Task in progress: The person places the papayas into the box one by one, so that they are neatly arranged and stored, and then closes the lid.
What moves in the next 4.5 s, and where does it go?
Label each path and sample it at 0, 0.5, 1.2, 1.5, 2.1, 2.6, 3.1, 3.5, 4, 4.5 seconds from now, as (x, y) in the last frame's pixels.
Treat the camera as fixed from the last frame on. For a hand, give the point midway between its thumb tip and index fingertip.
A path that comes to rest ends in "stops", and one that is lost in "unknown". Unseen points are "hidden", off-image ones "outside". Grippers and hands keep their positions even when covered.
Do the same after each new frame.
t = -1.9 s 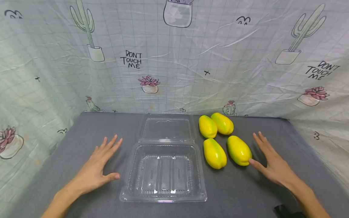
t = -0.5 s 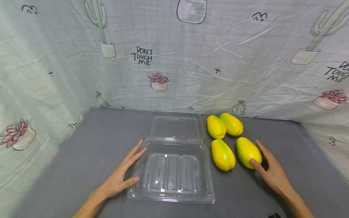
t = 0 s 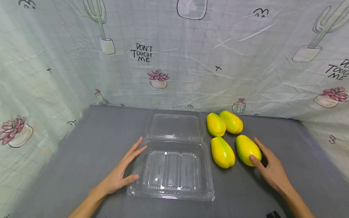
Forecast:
yellow-green papaya: (248, 150) (248, 150) (249, 150) (249, 150) (252, 146) (246, 140) (226, 134) (215, 131) (197, 133) (180, 139)
right hand: (252, 148) (251, 147) (252, 147) (252, 147) (256, 144) (250, 140) (231, 136) (218, 134) (200, 135) (183, 141)

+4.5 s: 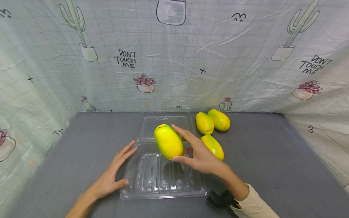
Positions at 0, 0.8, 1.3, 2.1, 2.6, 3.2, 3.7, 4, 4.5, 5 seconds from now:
yellow-green papaya: (168, 142) (157, 151) (151, 156) (147, 159) stops
right hand: (172, 144) (158, 153) (152, 158) (147, 161) (145, 162) (145, 161) (147, 159) stops

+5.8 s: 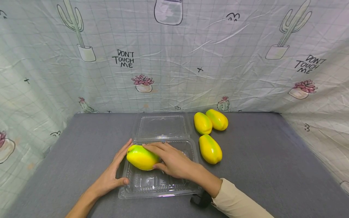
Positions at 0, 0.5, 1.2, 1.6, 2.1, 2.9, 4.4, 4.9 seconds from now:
left hand: (129, 162) (129, 161) (128, 161) (129, 160) (129, 160) (130, 156) stops

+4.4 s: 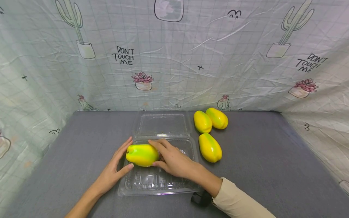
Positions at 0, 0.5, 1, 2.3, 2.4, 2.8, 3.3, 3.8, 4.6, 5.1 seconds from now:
yellow-green papaya: (210, 148) (210, 148) (210, 148) (210, 148) (210, 147) (209, 147) (210, 148) (209, 148) (202, 134) (194, 132)
right hand: (149, 153) (152, 152) (174, 142) (209, 142) (209, 142) (209, 145) (209, 146) (209, 146) (205, 137) (196, 136)

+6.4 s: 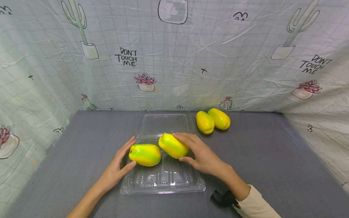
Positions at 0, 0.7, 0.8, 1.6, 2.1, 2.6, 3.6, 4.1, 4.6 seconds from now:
left hand: (134, 153) (133, 150) (134, 150) (133, 149) (134, 149) (133, 148) (133, 150) (132, 154) (130, 162)
right hand: (175, 149) (175, 153) (175, 153) (175, 150) (176, 151) (176, 149) (190, 135) (203, 126) (209, 121)

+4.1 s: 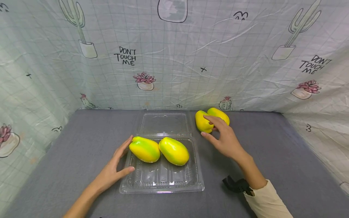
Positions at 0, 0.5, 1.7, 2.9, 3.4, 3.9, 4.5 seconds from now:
left hand: (131, 154) (129, 162) stops
right hand: (202, 126) (208, 121) (204, 120) (218, 115) (220, 117) (224, 117) (224, 112)

